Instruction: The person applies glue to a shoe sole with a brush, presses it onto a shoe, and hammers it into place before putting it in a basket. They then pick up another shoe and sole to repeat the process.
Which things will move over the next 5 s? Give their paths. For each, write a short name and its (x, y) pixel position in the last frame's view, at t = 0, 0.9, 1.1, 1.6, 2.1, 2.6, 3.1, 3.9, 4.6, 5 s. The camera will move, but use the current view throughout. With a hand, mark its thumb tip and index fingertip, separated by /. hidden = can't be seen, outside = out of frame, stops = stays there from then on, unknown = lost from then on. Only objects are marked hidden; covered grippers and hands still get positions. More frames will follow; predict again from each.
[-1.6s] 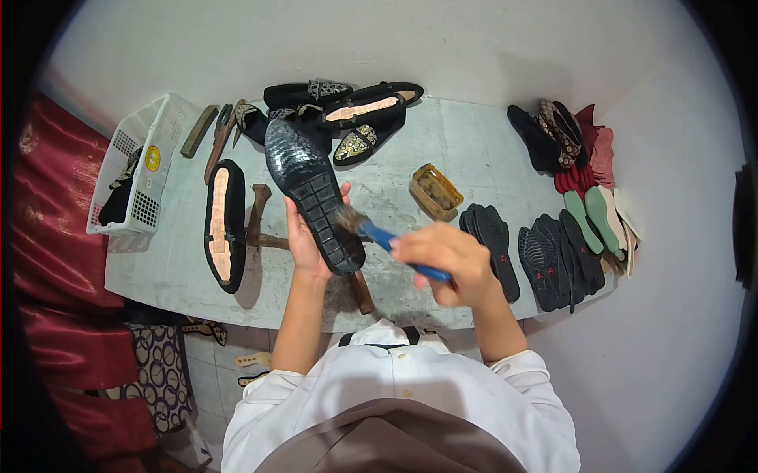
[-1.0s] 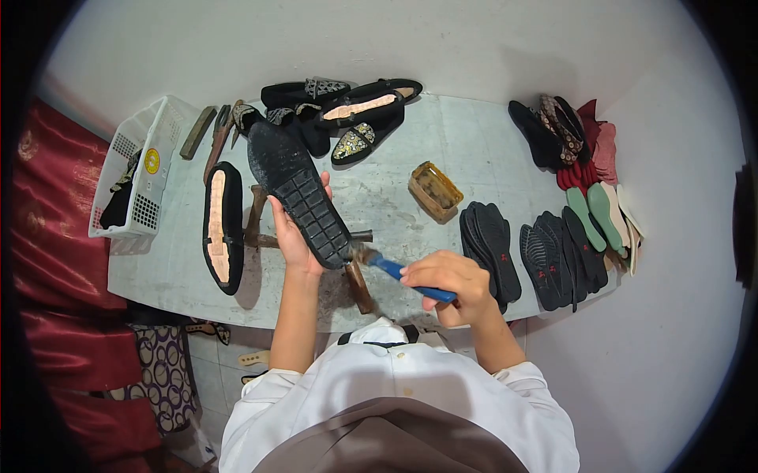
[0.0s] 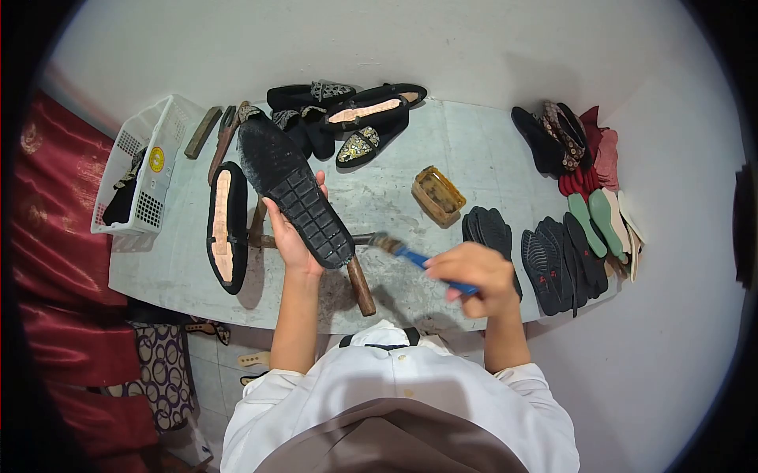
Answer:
black rubber sole: (295, 190) (318, 226) (313, 228) (235, 201) (179, 178) (203, 221) (218, 225) stops
blue-handled glue brush: (422, 261) (458, 213) (448, 214) (436, 210) stops
left hand: (261, 199)/(298, 170) (286, 228)/(325, 207) (282, 228)/(321, 207) (205, 209)/(220, 189) (164, 195)/(164, 185) (196, 235)/(194, 229) (207, 243)/(210, 235) (211, 243)/(206, 207) (224, 234)/(216, 200) (218, 234)/(210, 200)
right hand: (442, 288)/(436, 272) (451, 225)/(458, 204) (427, 233)/(441, 204) (263, 250)/(266, 243) (200, 182)/(201, 174) (208, 183)/(212, 173) (227, 193)/(234, 177) (225, 205)/(230, 187) (231, 207)/(243, 193) (270, 211)/(288, 198)

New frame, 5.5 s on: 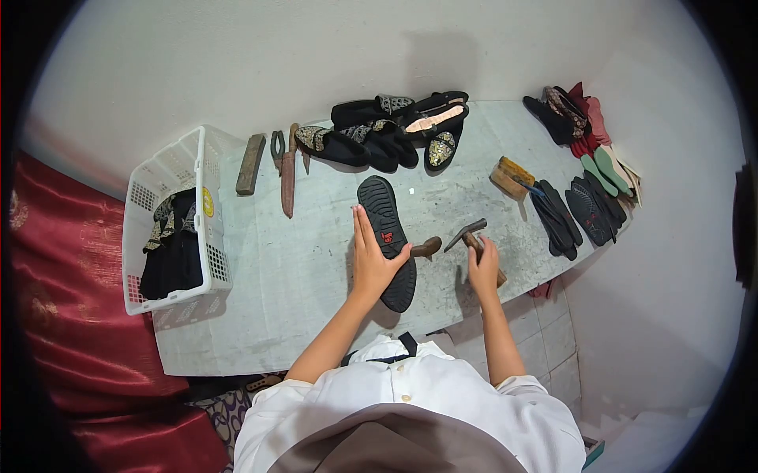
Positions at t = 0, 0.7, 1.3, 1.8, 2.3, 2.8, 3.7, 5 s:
wooden-handled hammer: (477, 246) (479, 253) (478, 250) (483, 221) (404, 216) (409, 214) (443, 221) (414, 230)
left hand: (409, 246)/(358, 206) (403, 244)/(359, 208) (404, 250)/(361, 214) (402, 250)/(373, 215) (400, 249)/(373, 214) (400, 249)/(373, 214) (402, 247)/(373, 213) (403, 247)/(366, 212)
right hand: (471, 250)/(481, 237) (415, 257)/(424, 226) (478, 266)/(492, 255) (474, 235)/(480, 233) (405, 232)/(418, 213) (400, 226)/(417, 217) (424, 238)/(434, 233) (412, 249)/(423, 240)

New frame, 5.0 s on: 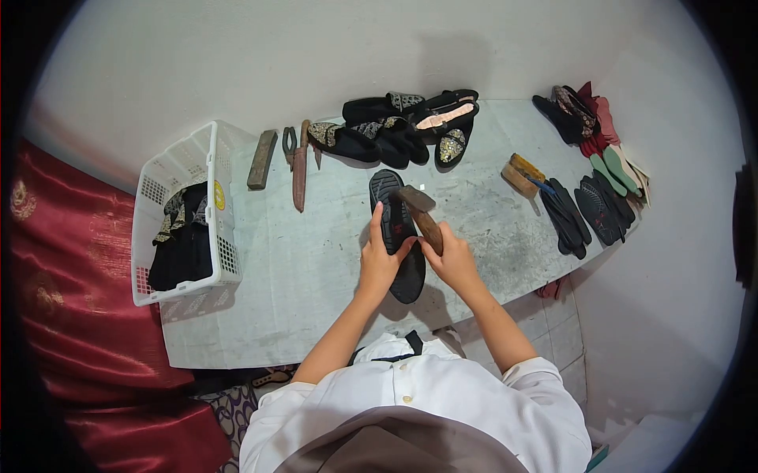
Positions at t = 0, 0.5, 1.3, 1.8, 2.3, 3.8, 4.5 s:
wooden-handled hammer: (425, 222) (436, 232) (409, 216) (412, 222) (442, 232) (459, 240) (461, 239)
right hand: (422, 241)/(433, 233) (423, 244)/(439, 235) (410, 236)/(426, 227) (413, 243)/(428, 236) (429, 249)/(443, 237) (444, 257)/(450, 241) (442, 265)/(444, 254)

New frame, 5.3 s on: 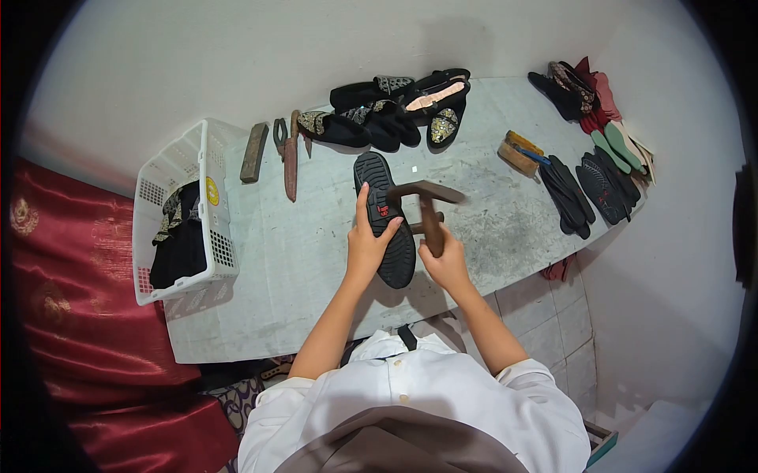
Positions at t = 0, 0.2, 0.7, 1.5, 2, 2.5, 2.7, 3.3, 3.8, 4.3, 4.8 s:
wooden-handled hammer: (430, 220) (441, 213) (415, 190) (412, 229) (411, 232) (408, 227) (410, 225) (400, 231) (385, 206) (379, 191) (388, 195)
left hand: (400, 220)/(364, 185) (400, 220)/(364, 185) (400, 220)/(363, 184) (399, 224)/(362, 186) (396, 223)/(360, 185) (381, 229)/(372, 227) (381, 226)/(378, 232) stops
right hand: (423, 240)/(427, 229) (424, 231)/(430, 222) (416, 215)/(423, 201) (424, 252)/(426, 233) (419, 255)/(424, 232) (423, 253)/(425, 232) (423, 251)/(425, 235) (416, 250)/(415, 231) (403, 226)/(404, 210) (399, 210)/(401, 192) (405, 216)/(409, 199)

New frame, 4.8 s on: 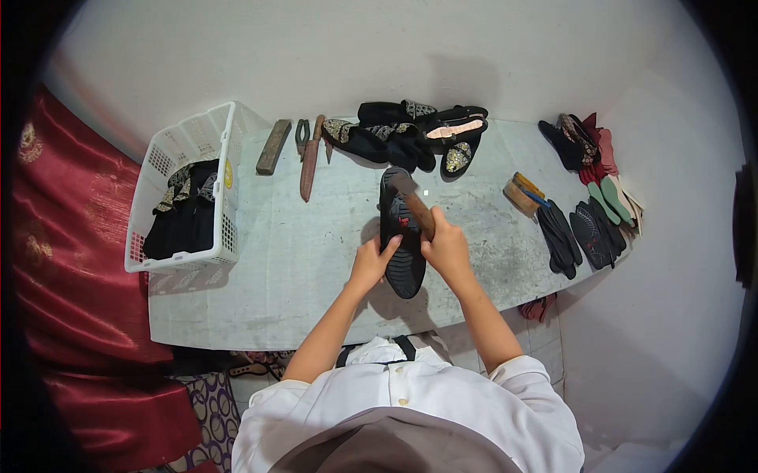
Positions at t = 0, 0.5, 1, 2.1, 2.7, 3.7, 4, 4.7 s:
wooden-handled hammer: (417, 208) (423, 223) (428, 233) (485, 240) (471, 250) (476, 244) stops
left hand: (401, 234)/(392, 244) (400, 236)/(391, 244) (402, 235)/(394, 244) (400, 235)/(392, 246) (399, 234)/(395, 246) (387, 215)/(379, 212) stops
right hand: (424, 230)/(431, 215) (428, 249)/(433, 232) (430, 260)/(435, 245) (474, 251)/(488, 253) (463, 264)/(478, 262) (417, 214)/(418, 195) (414, 211)/(418, 188) (412, 210)/(417, 189)

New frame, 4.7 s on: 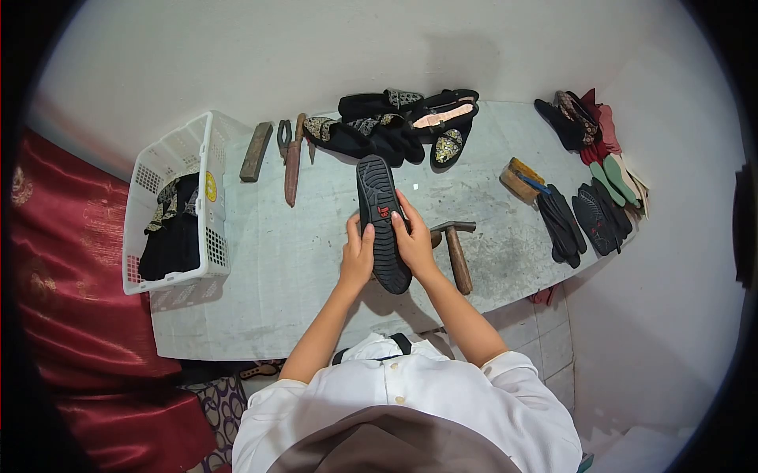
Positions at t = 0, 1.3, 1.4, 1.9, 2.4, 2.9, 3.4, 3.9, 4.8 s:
wooden-handled hammer: (456, 252) (456, 252) (456, 252) (456, 252) (453, 249) (493, 242) (441, 253) (416, 272) (403, 288)
left hand: (368, 225)/(360, 215) (374, 212)/(357, 185) (375, 212)/(357, 182) (376, 210)/(355, 177) (379, 213)/(375, 183) stops
right hand: (394, 214)/(399, 189) (391, 209)/(394, 183) (391, 209)/(393, 182) (428, 211)/(429, 196) (450, 260)/(464, 258) (492, 246)/(486, 236) (441, 259)/(451, 252) (420, 282)/(433, 274) (411, 298)/(424, 286)

